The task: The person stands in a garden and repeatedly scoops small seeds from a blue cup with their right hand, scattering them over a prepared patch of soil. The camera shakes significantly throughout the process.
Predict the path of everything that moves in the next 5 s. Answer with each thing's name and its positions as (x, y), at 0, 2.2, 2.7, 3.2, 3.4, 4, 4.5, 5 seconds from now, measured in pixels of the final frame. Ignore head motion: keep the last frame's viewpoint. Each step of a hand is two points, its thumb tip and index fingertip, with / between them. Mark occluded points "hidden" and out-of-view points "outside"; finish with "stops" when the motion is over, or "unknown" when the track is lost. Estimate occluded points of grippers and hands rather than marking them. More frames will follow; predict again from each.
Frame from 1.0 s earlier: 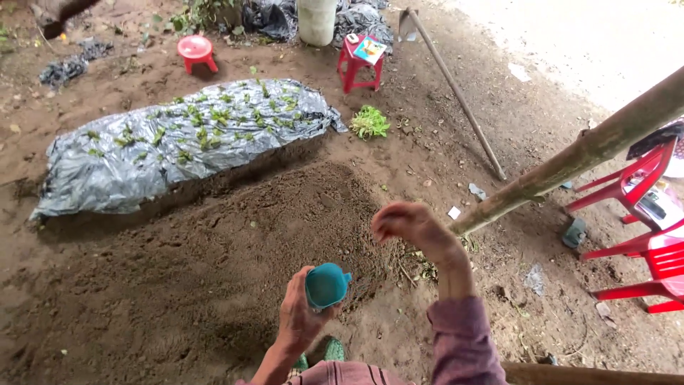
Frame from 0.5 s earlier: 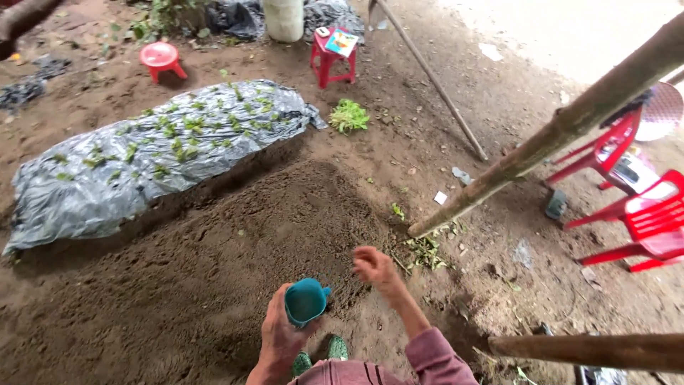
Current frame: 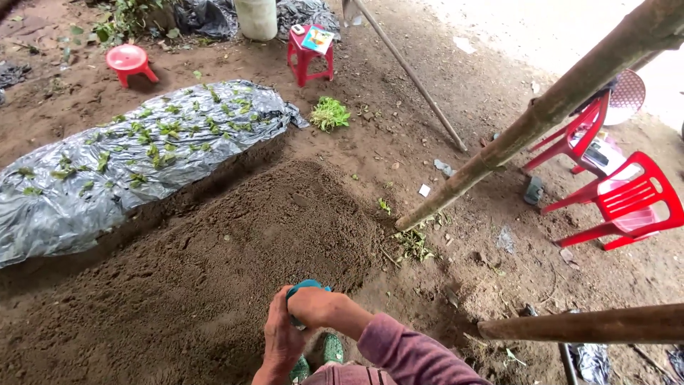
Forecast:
blue plastic cup with handle: (306, 289) (335, 280) (312, 304) (336, 286) (343, 276) (361, 261) (368, 253) (366, 269)
left hand: (317, 319)/(291, 286) (354, 278)/(314, 268) (333, 299)/(289, 308) (355, 279)/(311, 288) (364, 271)/(321, 281) (377, 256)/(347, 264) (384, 248)/(350, 259) (385, 261)/(346, 276)
right hand: (295, 315)/(298, 322) (331, 273)/(336, 275) (336, 206)/(334, 210) (327, 216)/(314, 211) (336, 237)/(325, 236) (370, 260)/(379, 264) (370, 218)/(371, 227) (349, 211)/(339, 214)

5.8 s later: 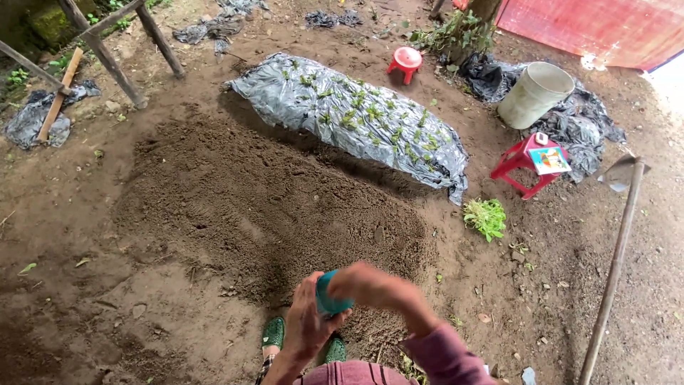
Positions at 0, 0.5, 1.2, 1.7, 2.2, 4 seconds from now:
blue plastic cup with handle: (330, 294) (334, 287) (335, 289) (315, 290) (308, 302) (329, 256)
left hand: (344, 310)/(319, 273) (350, 307)/(320, 270) (352, 310)/(322, 275) (331, 303)/(296, 275) (326, 318)/(293, 285) (255, 205)/(250, 193)
right hand: (337, 292)/(333, 298) (414, 262)/(412, 257) (342, 299)/(348, 310) (343, 235)/(332, 237) (338, 294)/(327, 282) (337, 277)/(329, 282)

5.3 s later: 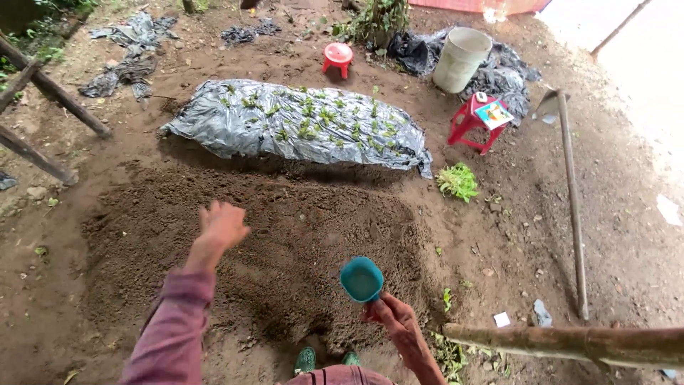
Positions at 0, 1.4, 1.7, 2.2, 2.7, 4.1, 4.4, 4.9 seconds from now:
blue plastic cup with handle: (361, 280) (442, 280) (426, 287) (367, 294) (337, 274) (240, 252) (253, 253) (201, 290)
left hand: (243, 228)/(239, 223) (390, 239)/(396, 240) (430, 290)/(430, 291) (362, 315)/(364, 319) (226, 237)/(237, 234) (136, 200)/(144, 197) (128, 226)/(134, 216) (198, 321)/(206, 263)
right hand: (377, 301)/(366, 308) (453, 307)/(441, 309) (432, 312)/(420, 313) (381, 317)/(370, 320) (354, 293)/(343, 301) (254, 273)/(247, 282) (265, 273)/(259, 285) (217, 301)/(210, 316)

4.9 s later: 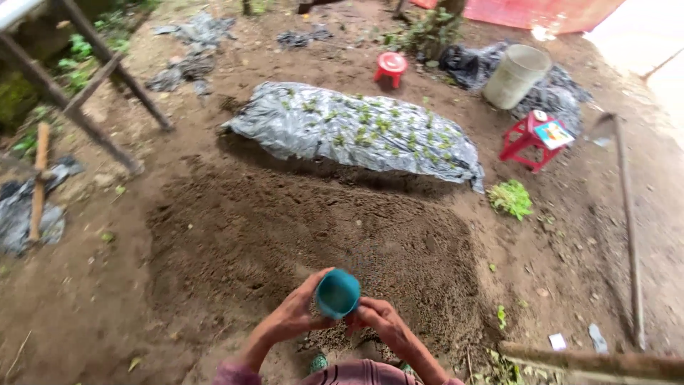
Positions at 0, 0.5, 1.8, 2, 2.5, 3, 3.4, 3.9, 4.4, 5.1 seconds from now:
blue plastic cup with handle: (337, 294) (328, 321) (405, 316) (399, 318) (422, 320) (447, 320) (435, 323) (400, 319) (342, 299) (274, 277)
left hand: (340, 325)/(332, 267) (332, 346)/(326, 299) (410, 339)/(400, 293) (407, 343)/(393, 297) (423, 347)/(418, 304) (451, 345)/(439, 298) (442, 346)/(427, 300) (408, 339)/(389, 299) (355, 319)/(341, 279) (290, 292)/(262, 263)
right hand: (358, 307)/(347, 320) (350, 320)/(356, 305) (503, 323)/(503, 322) (503, 307)/(497, 303) (425, 341)/(426, 349) (561, 285)/(543, 278) (503, 334)/(498, 333) (434, 310)/(435, 322) (353, 299)/(345, 280) (278, 283)/(271, 279)

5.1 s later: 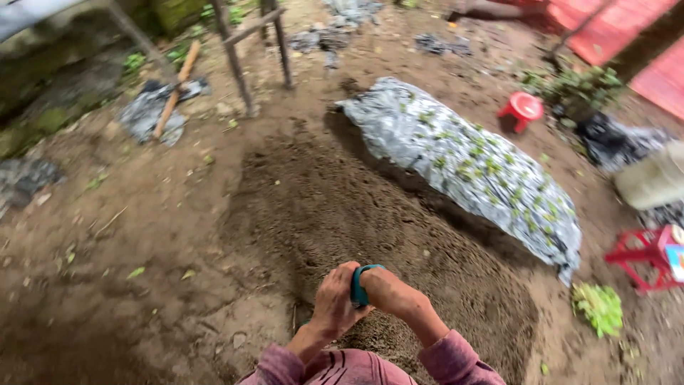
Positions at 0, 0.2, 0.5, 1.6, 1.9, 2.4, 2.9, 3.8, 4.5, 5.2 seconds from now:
blue plastic cup with handle: (362, 284) (339, 272) (322, 258) (299, 263) (290, 257) (268, 279) (315, 302) (329, 300) (137, 276) (118, 242)
left hand: (369, 305)/(358, 266) (349, 290)/(332, 254) (331, 270)/(307, 243) (313, 274)/(288, 249) (306, 273)/(273, 247) (286, 294)/(252, 267) (327, 318)/(303, 284) (340, 318)/(316, 283) (152, 291)/(122, 263) (129, 259)/(114, 227)
right hand: (364, 292)/(362, 287) (333, 282)/(329, 279) (320, 250)/(314, 254) (296, 266)/(299, 275) (315, 175)/(304, 179) (358, 281)/(353, 280) (321, 309)/(316, 308) (339, 298)/(332, 300) (325, 291)/(324, 295) (95, 231)/(91, 240)

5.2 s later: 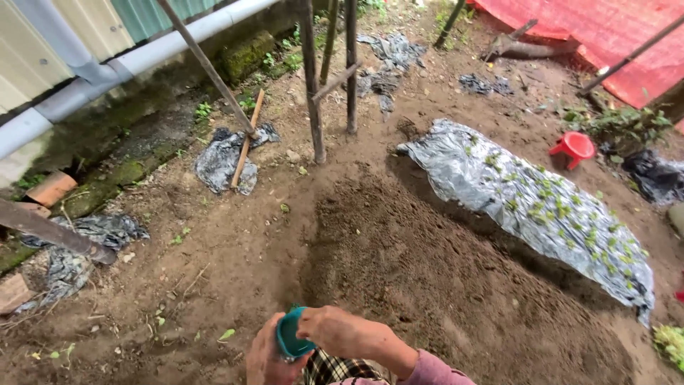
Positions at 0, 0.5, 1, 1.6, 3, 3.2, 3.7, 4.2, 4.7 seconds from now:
blue plastic cup with handle: (293, 333) (274, 255) (308, 215) (291, 156) (336, 163) (334, 166) (343, 178) (348, 168) (335, 160)
left hand: (308, 351)/(286, 315) (285, 276)/(267, 241) (309, 232)/(304, 197) (291, 170)/(294, 144) (330, 179)/(340, 152) (328, 181)/(341, 154) (329, 191)/(348, 167) (340, 183)/(356, 156) (327, 174)/(339, 148)
right hand: (307, 335)/(304, 345) (303, 282)/(302, 280) (349, 171)/(341, 171) (367, 201)/(371, 202) (374, 225)/(381, 230) (380, 209)/(385, 208) (331, 191)/(329, 186) (356, 140)/(353, 143) (373, 191)/(379, 190)

